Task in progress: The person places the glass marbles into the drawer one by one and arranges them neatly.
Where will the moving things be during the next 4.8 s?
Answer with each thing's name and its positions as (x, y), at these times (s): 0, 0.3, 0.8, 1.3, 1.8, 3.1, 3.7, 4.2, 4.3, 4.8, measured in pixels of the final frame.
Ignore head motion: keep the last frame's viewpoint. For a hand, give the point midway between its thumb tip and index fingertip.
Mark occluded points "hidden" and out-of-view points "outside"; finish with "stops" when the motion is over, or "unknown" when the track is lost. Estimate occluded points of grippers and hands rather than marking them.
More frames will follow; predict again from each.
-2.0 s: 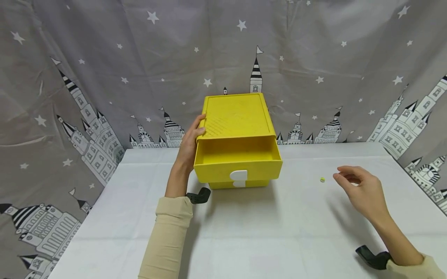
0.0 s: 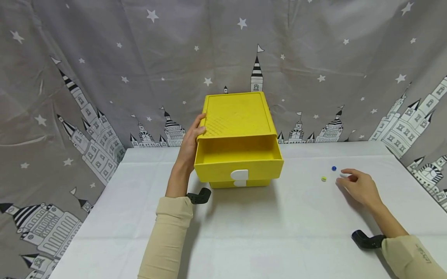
blue glass marble: (334, 168) (334, 168) (334, 168) (333, 169) (332, 170) (334, 171) (335, 166) (342, 156) (342, 156) (336, 155)
right hand: (331, 175) (329, 172) (325, 167) (324, 171) (325, 172) (326, 172) (327, 167) (331, 156) (331, 155) (326, 154)

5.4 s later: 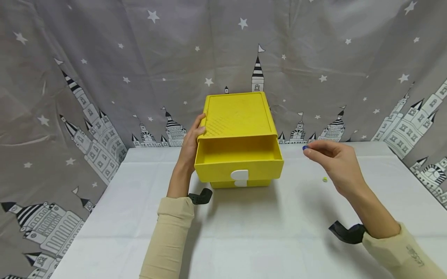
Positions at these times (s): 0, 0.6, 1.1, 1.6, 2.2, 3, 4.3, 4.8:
blue glass marble: (305, 148) (276, 149) (247, 153) (247, 153) (247, 153) (247, 153) hidden hidden
right hand: (296, 150) (268, 151) (268, 150) (277, 151) (286, 155) (307, 166) (325, 172) (319, 172)

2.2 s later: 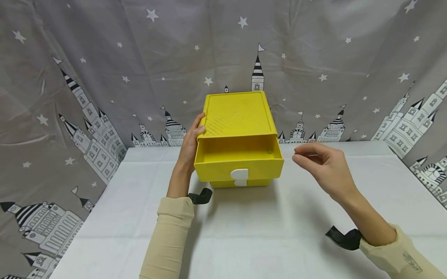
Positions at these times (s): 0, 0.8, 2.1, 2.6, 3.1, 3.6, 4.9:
right hand: (286, 155) (307, 166) (325, 171) (318, 171) (315, 176) (315, 181) (316, 173)

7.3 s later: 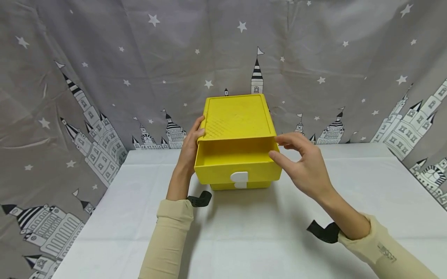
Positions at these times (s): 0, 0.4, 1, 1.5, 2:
yellow drawer with white handle: (239, 164) (239, 164) (240, 161) (239, 149) (238, 147)
right hand: (264, 147) (266, 148) (265, 148) (263, 137) (256, 136)

